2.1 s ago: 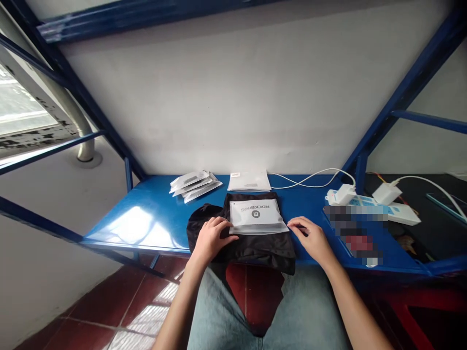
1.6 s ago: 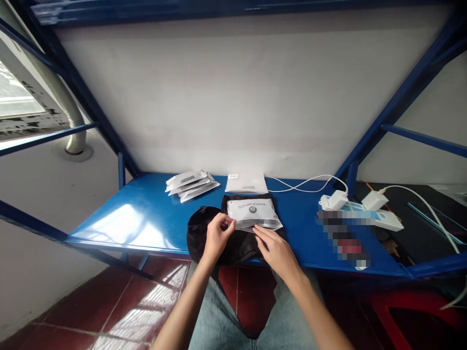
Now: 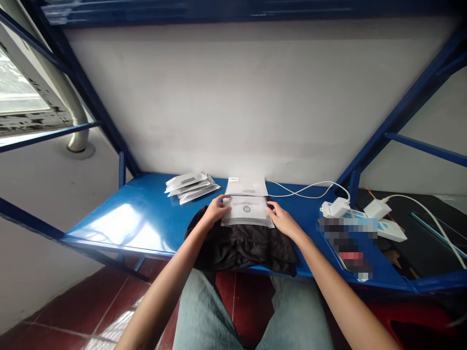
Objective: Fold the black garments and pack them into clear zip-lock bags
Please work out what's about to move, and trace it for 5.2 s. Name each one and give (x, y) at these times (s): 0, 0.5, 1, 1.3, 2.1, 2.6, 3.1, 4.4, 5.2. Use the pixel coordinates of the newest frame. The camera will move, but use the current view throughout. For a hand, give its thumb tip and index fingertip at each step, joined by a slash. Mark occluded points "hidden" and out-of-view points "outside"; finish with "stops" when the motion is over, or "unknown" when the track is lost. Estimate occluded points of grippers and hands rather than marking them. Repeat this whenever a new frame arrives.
frosted zip-lock bag: (247, 211) (249, 187) stops
black garment: (242, 241) (242, 241) (242, 241) (249, 227) (264, 231) (263, 232) (252, 228) (247, 232) (233, 237)
left hand: (232, 208)/(231, 197) (238, 185)/(241, 180) (241, 189)/(242, 182) (242, 203)/(234, 200) (277, 233)/(268, 229) (281, 244)/(269, 232) (239, 215)/(238, 217) (229, 224)/(226, 210) (188, 227)/(190, 214)
right hand: (266, 209)/(266, 205) (257, 182)/(256, 177) (246, 191)/(246, 184) (262, 210)/(262, 202) (285, 226)/(279, 219) (284, 229)/(278, 224) (283, 230)/(277, 226) (275, 230)/(272, 217) (275, 230)/(272, 220)

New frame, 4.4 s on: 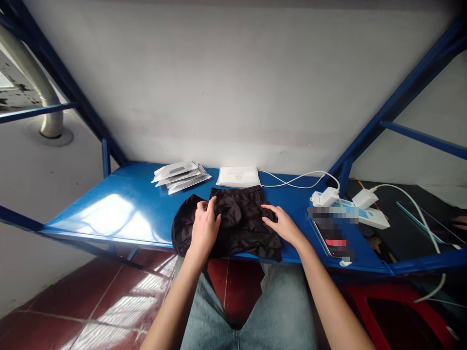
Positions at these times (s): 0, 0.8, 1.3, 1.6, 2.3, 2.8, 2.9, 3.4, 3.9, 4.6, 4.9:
black garment: (238, 220) (223, 225) (235, 224) (232, 226) (233, 219) (228, 221) (229, 223) (228, 225) (225, 224) (225, 228) (225, 228)
left hand: (218, 213)/(215, 198) (175, 216)/(178, 202) (207, 223)/(207, 222) (202, 236)/(200, 237) (218, 187)/(217, 177) (213, 215)/(212, 201) (209, 220)/(209, 205) (205, 219)/(203, 205) (198, 221)/(198, 209) (146, 171)/(149, 171) (157, 175)/(161, 172)
right hand: (264, 217)/(262, 205) (264, 218)/(262, 208) (270, 225)/(269, 226) (280, 248)/(273, 244) (254, 186)/(250, 175) (220, 214)/(221, 198) (211, 219)/(214, 203) (249, 221)/(252, 206) (249, 221)/(252, 207) (178, 160)/(180, 160) (180, 166)/(185, 162)

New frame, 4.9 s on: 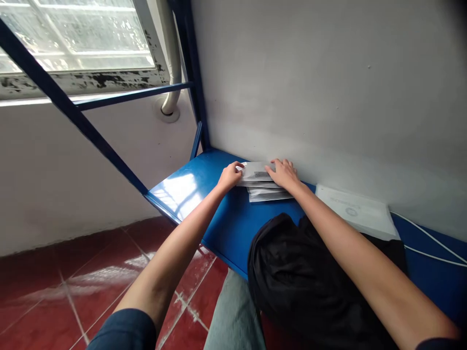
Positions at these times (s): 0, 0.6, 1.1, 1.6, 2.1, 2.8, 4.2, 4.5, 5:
frosted zip-lock bag: (255, 172) (389, 264) (377, 280) (384, 285) (404, 294) (387, 290) (353, 250) (358, 252) (356, 205)
left hand: (241, 172)/(244, 169) (366, 251)/(368, 249) (392, 332)/(414, 306) outside/(462, 347) (372, 314)/(365, 308) (362, 297)/(356, 293) (327, 233)/(316, 220) (344, 250)/(330, 216) (343, 202)/(342, 190)
right hand: (266, 168)/(271, 164) outside/(463, 290) outside outside outside outside outside (413, 279)/(412, 252) (383, 218)/(376, 206)

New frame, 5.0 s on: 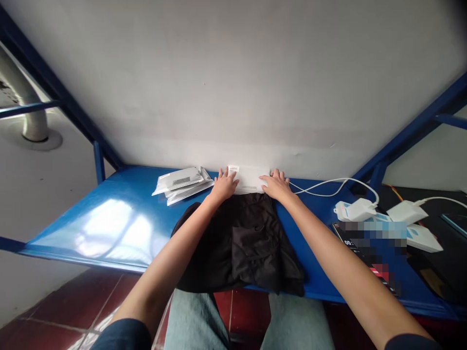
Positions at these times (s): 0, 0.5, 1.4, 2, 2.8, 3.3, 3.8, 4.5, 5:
black garment: (255, 255) (255, 255) (266, 240) (271, 248) (235, 236) (233, 247) (244, 260) (239, 254) (232, 250)
left hand: (237, 181)/(237, 172) (242, 188)/(239, 179) (256, 233)/(255, 211) (264, 235)/(267, 230) (222, 236)/(215, 217) (183, 250)/(194, 221) (210, 252)/(218, 243) (220, 206)/(222, 203) (226, 234)/(227, 217)
right hand: (261, 183)/(258, 176) (246, 189)/(248, 179) (276, 236)/(277, 212) (289, 237)/(284, 221) (254, 236)/(253, 214) (272, 231)/(268, 225) (282, 250)/(278, 245) (277, 207)/(266, 204) (232, 233)/(233, 215)

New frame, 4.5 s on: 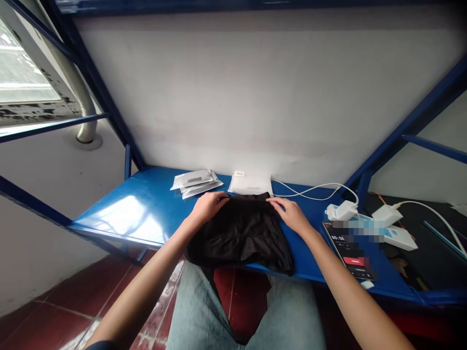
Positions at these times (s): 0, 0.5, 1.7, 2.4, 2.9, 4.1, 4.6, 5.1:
frosted zip-lock bag: (192, 179) (192, 179) (192, 180) (201, 167) (255, 224) (260, 222) (256, 216) (248, 211)
black garment: (242, 232) (236, 231) (205, 230) stops
left hand: (228, 198)/(229, 197) (232, 222)/(232, 209) (166, 186)/(165, 181) (182, 171)/(186, 162) (246, 230)/(249, 221) (245, 236)/(243, 231) (239, 215)/(236, 211) (229, 206)/(231, 199)
right hand: (274, 201)/(266, 199) (236, 222)/(237, 208) (207, 177)/(212, 174) (208, 167)/(209, 157) (287, 238)/(276, 231) (298, 239)/(287, 235) (255, 233)/(251, 213) (277, 253)/(256, 253)

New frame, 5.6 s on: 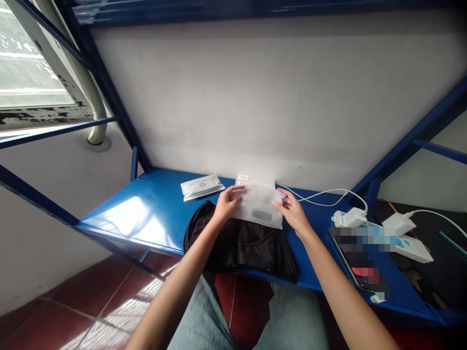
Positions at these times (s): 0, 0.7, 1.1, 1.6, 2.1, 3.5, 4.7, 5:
frosted zip-lock bag: (258, 204) (255, 189) stops
black garment: (255, 246) (255, 246) (255, 232) (261, 242) (234, 232) (244, 240) (239, 233) (241, 236)
left hand: (241, 197)/(245, 188) (250, 189)/(250, 183) (255, 237)/(256, 220) (265, 253)/(265, 241) (197, 238)/(185, 224) (223, 257)/(217, 255) (233, 224)/(234, 212) (229, 234)/(228, 218)
right hand: (273, 199)/(277, 189) (252, 192)/(253, 186) (261, 240)/(260, 218) (275, 254)/(271, 234) (271, 257)/(266, 242) (293, 256)/(286, 252) (237, 231)/(240, 215) (240, 240)/(242, 223)

